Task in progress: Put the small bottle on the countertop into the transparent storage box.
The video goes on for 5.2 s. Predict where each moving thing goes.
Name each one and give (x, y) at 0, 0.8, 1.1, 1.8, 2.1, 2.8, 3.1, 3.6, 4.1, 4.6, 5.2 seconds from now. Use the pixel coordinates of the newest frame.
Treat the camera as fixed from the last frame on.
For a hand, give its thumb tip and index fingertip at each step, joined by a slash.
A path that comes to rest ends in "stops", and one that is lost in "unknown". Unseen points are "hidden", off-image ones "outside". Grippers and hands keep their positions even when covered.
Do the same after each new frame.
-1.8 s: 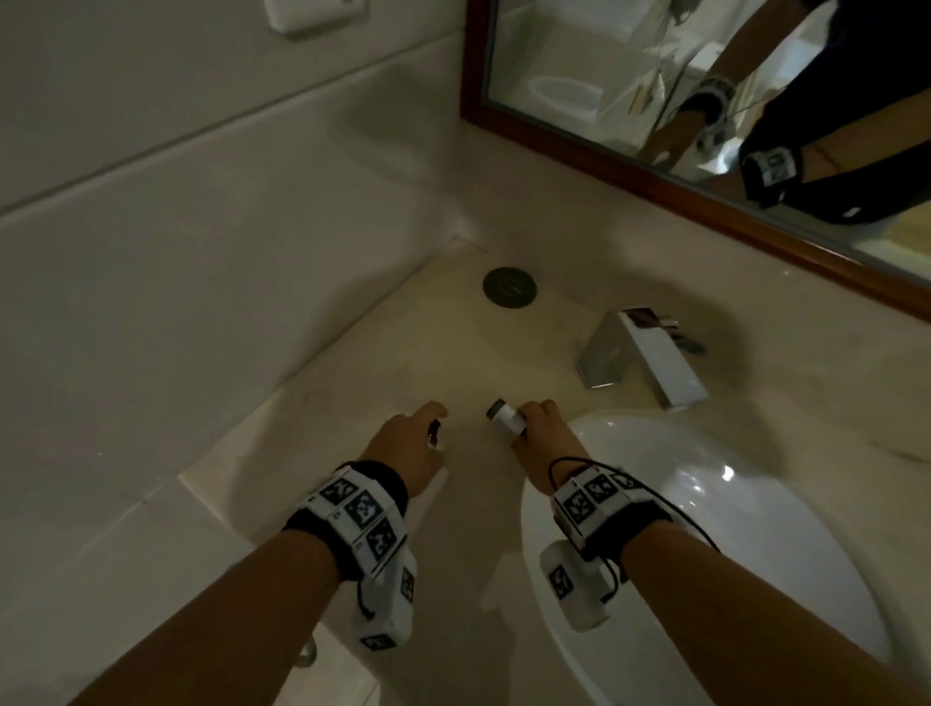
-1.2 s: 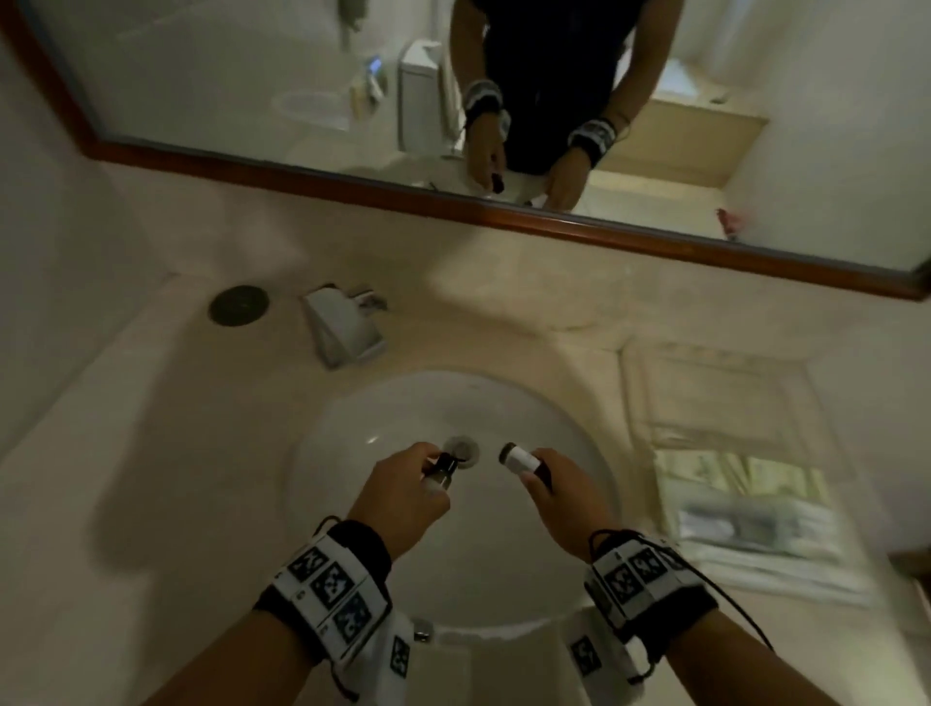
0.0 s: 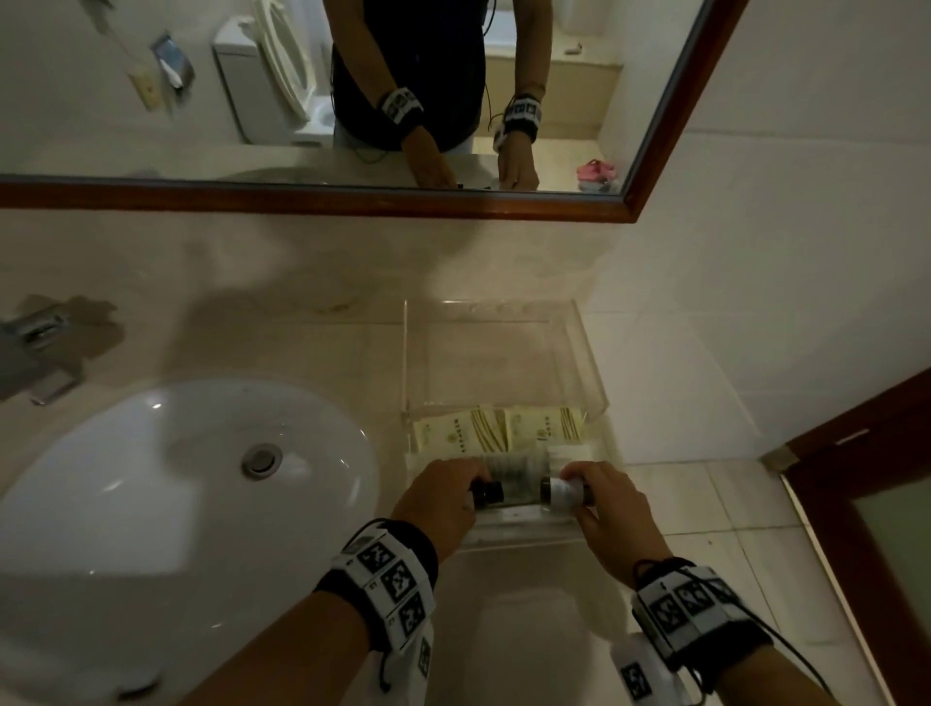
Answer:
small dark bottle with black cap: (483, 493) (488, 512) (487, 508) stops
transparent storage box drawer with toiletries: (506, 475) (506, 475) (506, 475) (506, 475) (506, 475) (506, 475) (506, 475) (506, 475) (510, 477) (508, 466) (506, 452)
left hand: (468, 500)/(490, 478) (466, 493)/(481, 476) (464, 491)/(478, 475) (485, 496)/(482, 452) (486, 470)/(482, 438) (491, 467)/(481, 431) (504, 480)/(505, 437) (494, 467)/(496, 424) (408, 465)/(406, 486) (411, 452)/(405, 470) (499, 528)/(475, 433)
right hand: (575, 509)/(558, 480) (557, 525)/(550, 500) (560, 529)/(548, 507) (565, 488)/(551, 465) (564, 468)/(555, 461) (531, 463)/(523, 429) (527, 463)/(516, 427) (549, 451)/(551, 415) (612, 484)/(606, 483) (612, 483)/(604, 479) (530, 494)/(544, 435)

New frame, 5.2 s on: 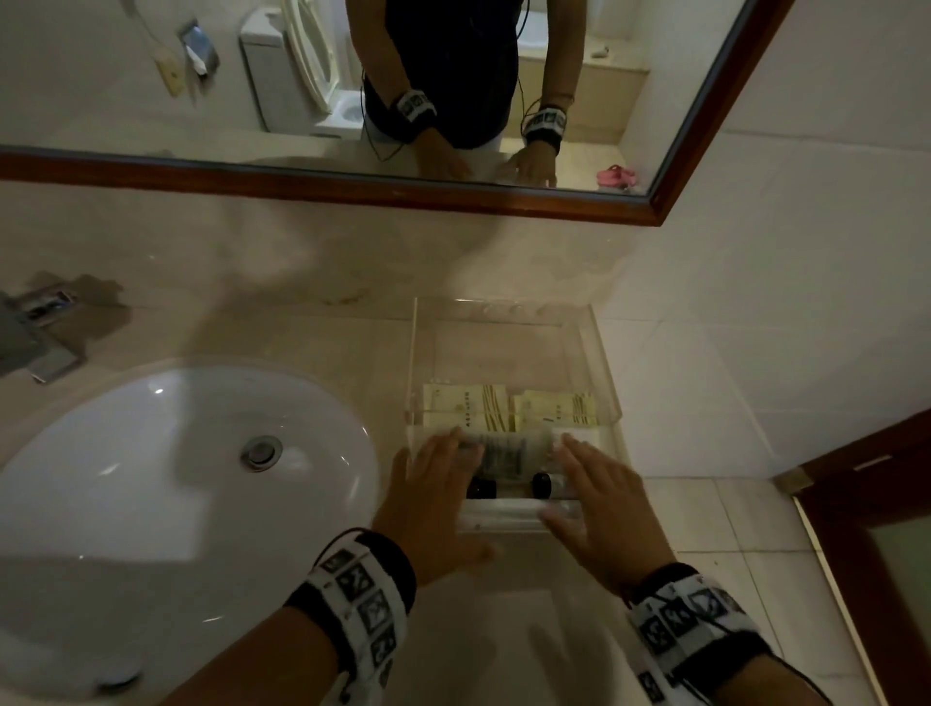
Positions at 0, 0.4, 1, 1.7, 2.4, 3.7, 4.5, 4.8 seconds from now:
transparent storage box drawer with toiletries: (514, 459) (509, 455) (508, 432) (509, 424) (511, 424) (512, 423) (509, 409) (507, 396)
left hand: (502, 539)/(481, 437) (475, 526)/(484, 440) (466, 492)/(483, 415) (466, 476)/(479, 412) (464, 514)/(479, 451) (475, 486)/(481, 457) (435, 487)/(468, 462) (426, 490)/(466, 446)
right hand: (536, 505)/(553, 443) (541, 549)/(540, 464) (540, 502)/(538, 426) (538, 482)/(539, 417) (528, 495)/(537, 434) (556, 473)/(556, 437) (589, 504)/(560, 451) (584, 490)/(555, 442)

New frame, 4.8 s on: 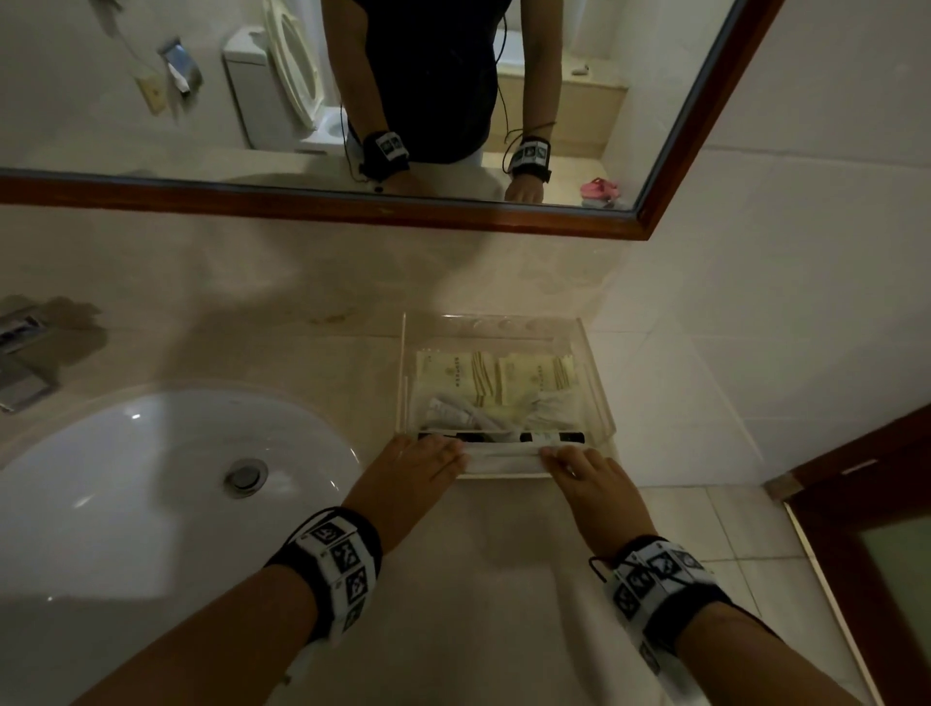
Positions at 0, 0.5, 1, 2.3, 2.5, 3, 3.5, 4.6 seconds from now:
transparent storage box drawer with toiletries: (499, 413) (500, 413) (504, 443) (504, 453) (504, 453) (504, 453) (506, 454) (501, 399)
left hand: (417, 514)/(458, 466) (418, 500)/(443, 479) (417, 553)/(443, 530) (513, 511)/(510, 454) (522, 500)/(506, 444) (514, 491)/(501, 441) (424, 535)/(438, 532) (394, 492)/(420, 476)
right hand: (579, 508)/(549, 459) (568, 504)/(553, 478) (571, 545)/(559, 523) (531, 480)/(552, 440) (530, 493)/(538, 438) (506, 475)/(527, 436) (573, 549)/(570, 518) (591, 508)/(579, 489)

